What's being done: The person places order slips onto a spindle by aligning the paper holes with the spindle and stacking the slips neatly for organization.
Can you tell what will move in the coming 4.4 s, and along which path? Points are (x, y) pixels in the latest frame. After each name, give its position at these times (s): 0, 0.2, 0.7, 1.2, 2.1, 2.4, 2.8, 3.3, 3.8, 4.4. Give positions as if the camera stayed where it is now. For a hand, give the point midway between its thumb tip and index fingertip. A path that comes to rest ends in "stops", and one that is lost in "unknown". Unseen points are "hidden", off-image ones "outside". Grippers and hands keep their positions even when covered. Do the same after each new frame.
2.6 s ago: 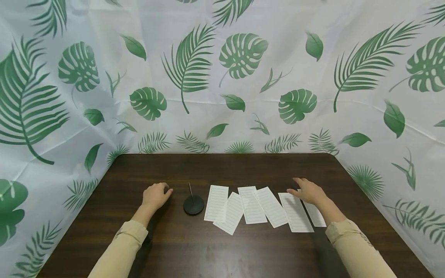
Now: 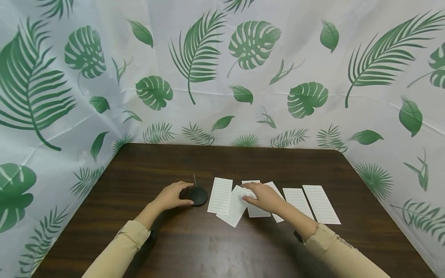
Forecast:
right hand: (250, 191) (246, 192) (242, 190) (239, 184) (230, 186) (229, 192) (230, 192) (228, 190) (228, 187) (229, 177)

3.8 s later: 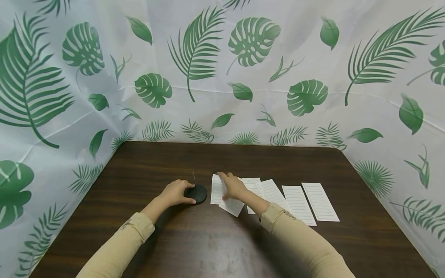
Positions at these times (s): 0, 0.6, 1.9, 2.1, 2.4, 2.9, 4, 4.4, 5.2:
white lined order slip: (219, 189) (218, 187) (220, 182) (221, 185) (222, 183) (222, 183) (217, 181) (214, 178) (205, 182)
left hand: (203, 194) (203, 194) (203, 194) (203, 194) (203, 194) (203, 194) (203, 193) (201, 187) (196, 166)
right hand: (228, 185) (229, 175) (232, 182) (232, 185) (233, 185) (234, 186) (232, 181) (229, 179) (220, 182)

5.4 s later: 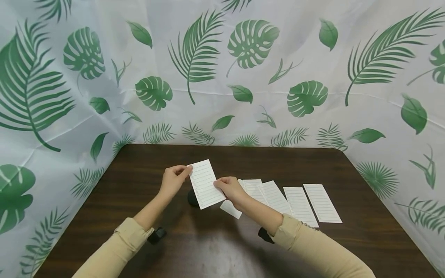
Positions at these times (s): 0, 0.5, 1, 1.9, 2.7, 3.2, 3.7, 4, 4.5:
white lined order slip: (206, 184) (208, 182) (208, 183) (207, 183) (206, 186) (206, 187) (206, 195) (205, 200) (206, 207)
left hand: (200, 168) (204, 170) (205, 170) (202, 169) (201, 172) (202, 171) (203, 180) (202, 184) (203, 192)
right hand: (220, 185) (222, 182) (223, 184) (221, 184) (220, 187) (221, 190) (221, 199) (222, 202) (224, 209)

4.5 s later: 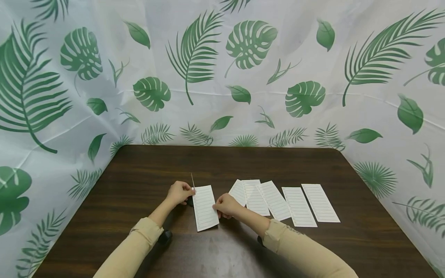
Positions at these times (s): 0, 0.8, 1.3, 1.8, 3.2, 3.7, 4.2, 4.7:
right hand: (223, 210) (224, 213) (224, 212) (226, 212) (253, 203) (260, 198) (261, 197) (258, 192)

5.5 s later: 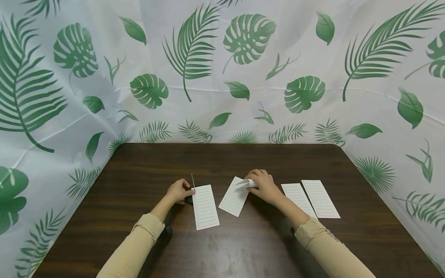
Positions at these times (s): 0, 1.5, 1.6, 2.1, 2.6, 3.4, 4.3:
white lined order slip: (249, 184) (252, 185) (253, 184) (252, 178) (244, 180) (239, 187) (248, 196)
right hand: (253, 184) (265, 181) (267, 179) (266, 173) (259, 169) (254, 171) (258, 189)

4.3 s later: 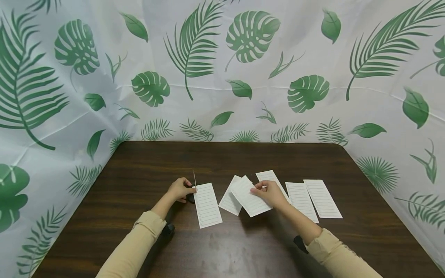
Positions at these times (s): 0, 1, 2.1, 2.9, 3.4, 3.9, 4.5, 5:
white lined order slip: (250, 196) (236, 195) (213, 183) (208, 180) (206, 182) (205, 182) (205, 184) (206, 186)
left hand: (201, 188) (196, 185) (198, 166) (201, 166) (201, 168) stops
right hand: (260, 189) (250, 194) (226, 181) (221, 178) (220, 179) (219, 181) (220, 183) (220, 185)

